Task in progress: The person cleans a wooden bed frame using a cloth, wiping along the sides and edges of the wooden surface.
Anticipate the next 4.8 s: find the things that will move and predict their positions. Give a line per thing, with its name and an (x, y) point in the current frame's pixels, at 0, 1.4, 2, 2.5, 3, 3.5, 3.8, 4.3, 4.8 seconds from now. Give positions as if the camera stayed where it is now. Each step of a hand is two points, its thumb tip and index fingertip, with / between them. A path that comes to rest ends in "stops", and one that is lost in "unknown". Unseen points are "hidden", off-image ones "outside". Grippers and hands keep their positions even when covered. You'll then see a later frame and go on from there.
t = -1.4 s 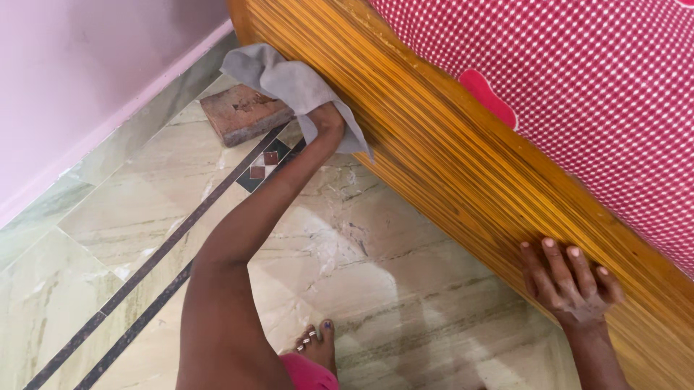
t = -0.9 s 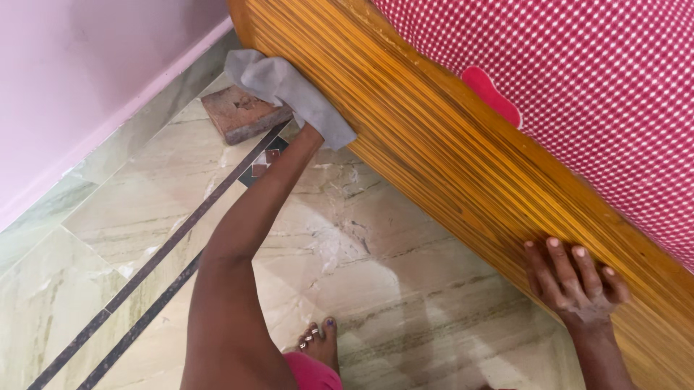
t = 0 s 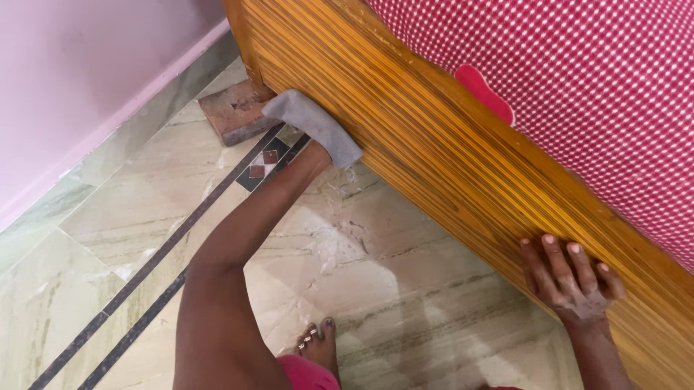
grey cleaning cloth: (312, 119) (280, 47) (355, 78) (342, 72) (372, 92) (384, 108) (311, 75) (319, 124) (344, 139)
left hand: (342, 104)/(345, 105) (325, 61)/(310, 45) (405, 120)/(407, 87) (392, 93)/(381, 59) (412, 123)/(414, 89) (400, 122)/(404, 88) (326, 80)/(304, 57) (318, 111)/(340, 103) (348, 124)/(366, 122)
right hand: (526, 258)/(531, 245) (519, 259)/(525, 241) (519, 258)/(522, 238) (516, 256)/(520, 236) (517, 253)/(520, 236) (524, 256)/(524, 238) (519, 256)/(521, 238) (516, 256)/(517, 240) (427, 244)/(420, 222)

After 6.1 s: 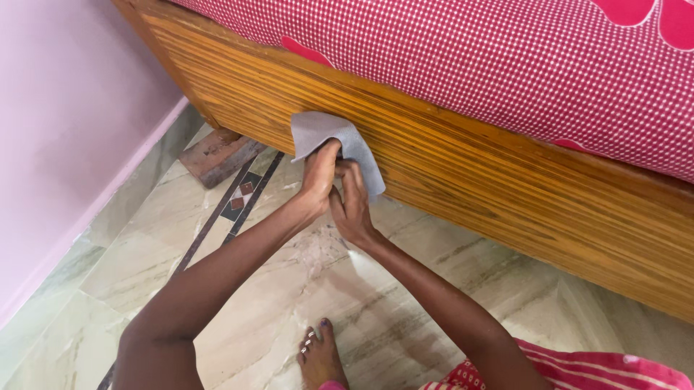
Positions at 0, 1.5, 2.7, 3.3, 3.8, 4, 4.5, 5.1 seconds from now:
grey cleaning cloth: (336, 135) (370, 83) outside (603, 173) outside outside (543, 190) outside
left hand: (336, 142)/(342, 153) (307, 148)/(301, 124) (452, 120)/(459, 80) (445, 132)/(430, 104) (439, 133)/(430, 104) (440, 134)/(437, 105) (440, 145)/(429, 105) (421, 136)/(402, 105)
right hand: (335, 189)/(331, 172) (368, 95)/(357, 69) (676, 186)/outside (552, 167)/(580, 149) outside outside (511, 178)/(551, 162) (662, 201)/outside

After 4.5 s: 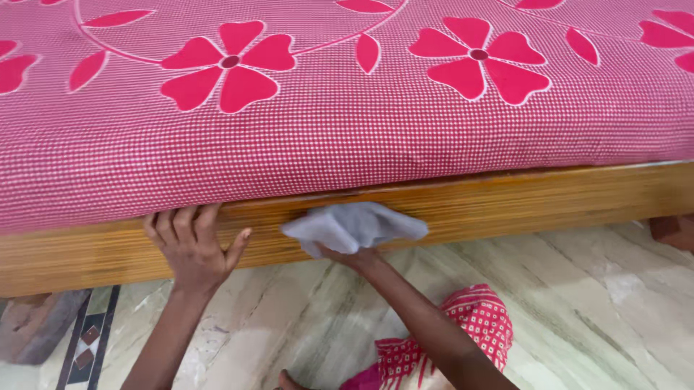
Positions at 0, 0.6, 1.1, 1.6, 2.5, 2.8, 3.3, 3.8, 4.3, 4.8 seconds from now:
grey cleaning cloth: (352, 225) (494, 200) (455, 202) (362, 220) (340, 240) (359, 228) (430, 216) (462, 226) (504, 225) (519, 227)
left hand: (249, 231)/(215, 203) (232, 222)/(191, 208) (232, 219)/(203, 192) (266, 225)/(260, 188) (271, 228)/(245, 198) (276, 232)/(242, 204) (256, 231)/(220, 209) (245, 230)/(211, 209) (243, 225)/(208, 196) (247, 223)/(207, 193)
right hand: (327, 223)/(344, 203) (435, 185)/(460, 168) (406, 197)/(424, 178) (331, 221)/(335, 199) (334, 245)/(327, 227) (344, 233)/(339, 213) (402, 215)/(412, 194) (437, 219)/(458, 203) (473, 227)/(507, 219) (507, 220)/(529, 220)

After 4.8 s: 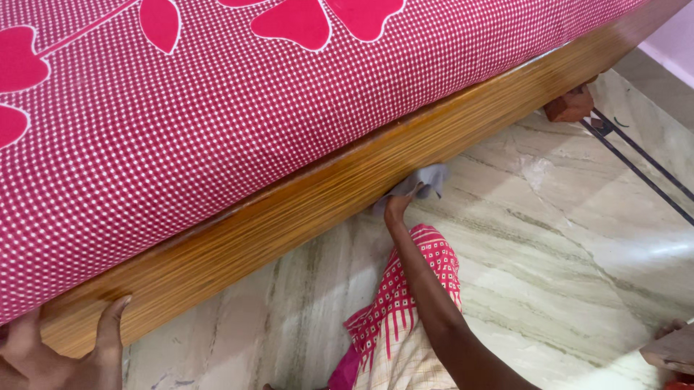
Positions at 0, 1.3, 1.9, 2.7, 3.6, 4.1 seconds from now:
grey cleaning cloth: (421, 182) (379, 178) (338, 208) (216, 266) (104, 322) (135, 295)
left hand: (117, 310)/(27, 309) (126, 322)/(69, 333) outside (225, 315)/(213, 304) (150, 287)/(106, 284) (167, 279)/(137, 269)
right hand: (408, 180)/(426, 173) (337, 183)/(341, 162) (298, 226)/(287, 208) (201, 291)/(162, 277) (313, 191)/(311, 167) (309, 186)/(328, 163)

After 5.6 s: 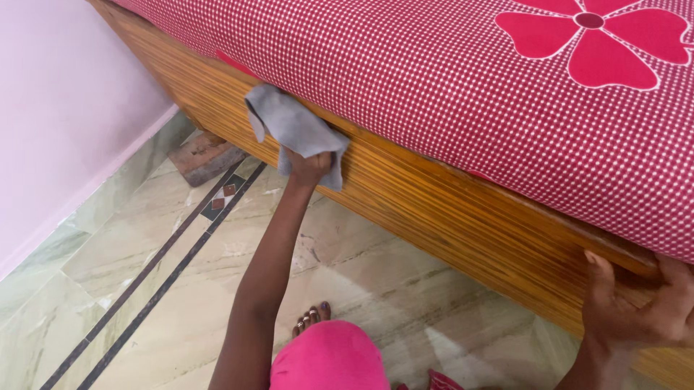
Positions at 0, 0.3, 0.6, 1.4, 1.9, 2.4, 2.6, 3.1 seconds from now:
grey cleaning cloth: (296, 130) (301, 130) (291, 124) (277, 131) (256, 128) (314, 159) (344, 162) (401, 191)
left hand: (326, 136)/(321, 120) (327, 134)/(321, 115) (319, 128)/(309, 107) (303, 137)/(285, 117) (259, 120)/(248, 110) (340, 165)/(325, 147) (381, 177)/(368, 153) (435, 225)/(436, 201)
right hand: (590, 264)/(653, 263) (596, 266)/(652, 259) (606, 276)/(646, 265) (607, 268)/(660, 261) (606, 265)/(657, 257) (609, 270)/(669, 262) (608, 269)/(666, 262) (598, 268)/(655, 261)

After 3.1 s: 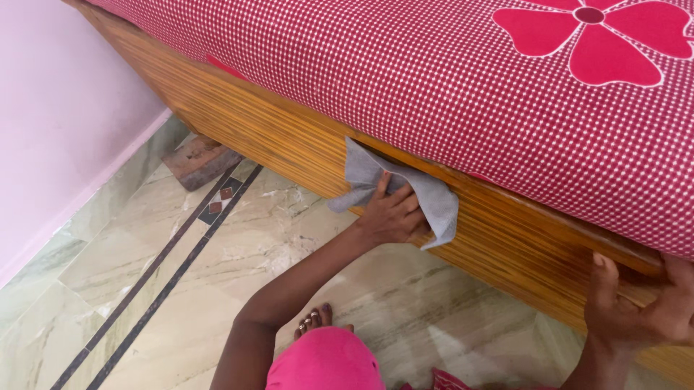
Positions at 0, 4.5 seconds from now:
grey cleaning cloth: (399, 190) (296, 178)
left hand: (434, 222)/(435, 198) (285, 165)/(273, 158)
right hand: (601, 261)/(660, 252) (657, 283)/(673, 289)

